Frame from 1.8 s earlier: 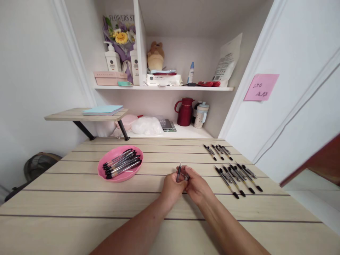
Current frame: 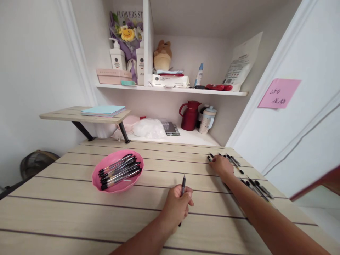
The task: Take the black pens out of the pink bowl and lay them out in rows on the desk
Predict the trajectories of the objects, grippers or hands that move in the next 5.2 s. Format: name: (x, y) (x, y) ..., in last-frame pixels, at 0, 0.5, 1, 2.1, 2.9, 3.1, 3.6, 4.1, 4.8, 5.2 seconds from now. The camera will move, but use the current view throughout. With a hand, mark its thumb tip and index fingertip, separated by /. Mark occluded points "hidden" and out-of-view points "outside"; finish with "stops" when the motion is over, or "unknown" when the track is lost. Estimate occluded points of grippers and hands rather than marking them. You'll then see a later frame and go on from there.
black gel pen: (182, 197) (182, 198) (182, 198) (182, 197) (181, 198) (180, 190) (209, 160) (212, 162) (214, 166) (214, 166)
left hand: (191, 194)/(192, 193) (191, 194)/(192, 193) (190, 194)/(192, 193) (191, 194)/(192, 194) (186, 186)/(190, 192) (177, 179)/(183, 181) (179, 179)/(186, 179) (181, 180)/(188, 183) (128, 170)/(124, 168) unknown
right hand: (212, 163)/(213, 163) (218, 167)/(216, 170) (218, 169)/(214, 167) (212, 164)/(214, 166) (211, 166)/(212, 170) (187, 194)/(189, 201) (212, 169)/(212, 171) (214, 169)/(215, 171) (188, 208)/(186, 216) (189, 211)/(187, 218)

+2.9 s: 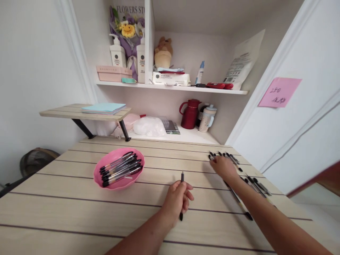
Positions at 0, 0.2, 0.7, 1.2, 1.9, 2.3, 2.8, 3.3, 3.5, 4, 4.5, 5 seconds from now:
black gel pen: (182, 195) (181, 187) (208, 158) (212, 160) (213, 163) stops
black gel pen: hidden hidden hidden hidden hidden hidden (183, 197) (191, 208) (189, 204) (187, 198) (185, 203) (186, 204)
clear pen cap with black clip: hidden hidden hidden hidden hidden hidden (191, 177) (207, 175) (207, 184) (204, 182) stops
left hand: (187, 183)/(190, 189) (178, 176)/(183, 178) (180, 176)/(187, 177) (182, 177)/(188, 180) (130, 168)/(125, 165) unknown
right hand: (211, 164)/(212, 168) (188, 191)/(190, 198) (212, 167)/(212, 169) (213, 167)/(214, 169) (189, 205)/(187, 212) (190, 207)/(187, 214) (197, 180)/(188, 180) (213, 171)/(209, 170) (206, 175)/(207, 178) (195, 181)/(193, 184) (200, 179)/(194, 183) (197, 183)/(194, 184)

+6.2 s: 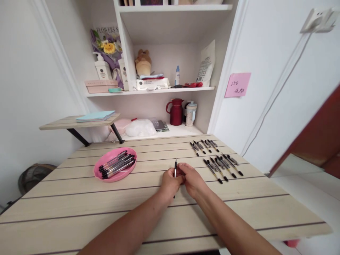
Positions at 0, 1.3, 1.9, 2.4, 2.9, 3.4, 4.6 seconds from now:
black gel pen: (175, 178) (196, 171) (198, 162) (197, 158) (197, 171) hidden (198, 173)
left hand: (186, 177)/(182, 174) (203, 173)/(203, 175) (204, 174)/(203, 172) (199, 161)/(199, 164) (197, 174)/(198, 173) unknown
right hand: (179, 165)/(179, 167) (212, 174)/(208, 179) (216, 184)/(215, 188) (212, 178)/(214, 183) (217, 182)/(217, 187) (220, 186)/(219, 190) (218, 177)/(217, 180)

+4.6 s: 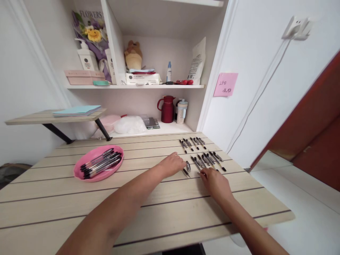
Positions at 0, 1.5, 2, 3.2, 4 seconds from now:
black gel pen: (184, 171) (189, 178) (188, 178) (193, 172) (192, 172)
left hand: (180, 165)/(181, 168) (192, 167)/(192, 169) (188, 165)/(192, 167) (188, 169)/(191, 171) (110, 158)/(111, 156)
right hand: (202, 173)/(202, 177) (202, 174)/(201, 176) (206, 180)/(201, 180) (197, 176)/(201, 182) (196, 197)/(200, 206)

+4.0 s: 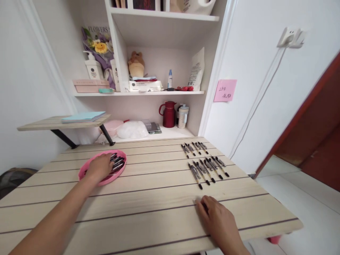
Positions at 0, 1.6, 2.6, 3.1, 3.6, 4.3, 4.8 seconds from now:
black gel pen: hidden hidden (162, 175) (159, 176) (157, 178) stops
left hand: (114, 163)/(114, 160) (105, 175)/(105, 176) (164, 178)/(166, 171) (161, 177)/(161, 172) stops
right hand: (199, 203)/(204, 212) (196, 203)/(201, 214) (166, 157)/(164, 161) (164, 158)/(166, 165) (163, 160)/(166, 167) (161, 162)/(165, 168) (165, 159)/(162, 164)

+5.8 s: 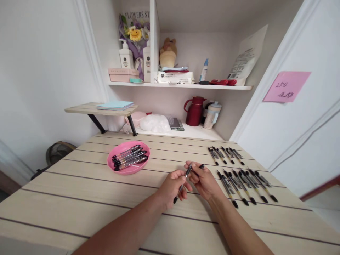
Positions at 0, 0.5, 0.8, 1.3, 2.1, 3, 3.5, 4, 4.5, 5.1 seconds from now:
black gel pen: (183, 183) (186, 185) (187, 179) (193, 174) (186, 168) stops
clear pen cap with black clip: (201, 166) (211, 165) (213, 163) (216, 168) (206, 150) stops
left hand: (188, 177)/(190, 177) (192, 180)/(192, 178) (192, 172)/(192, 170) (205, 168)/(200, 168) (195, 158)/(191, 161) (196, 159)/(192, 162) (196, 159)/(192, 162) (196, 159)/(192, 162) (197, 160)/(196, 161) (196, 160)/(196, 161)
right hand: (193, 163)/(188, 163) (201, 161)/(199, 158) (202, 160)/(201, 159) (204, 168)/(206, 170) (205, 151)/(204, 153) (217, 153)/(219, 154) (219, 159)/(220, 161) (195, 163)/(198, 165) (217, 157)/(217, 160) (212, 155)/(214, 157)

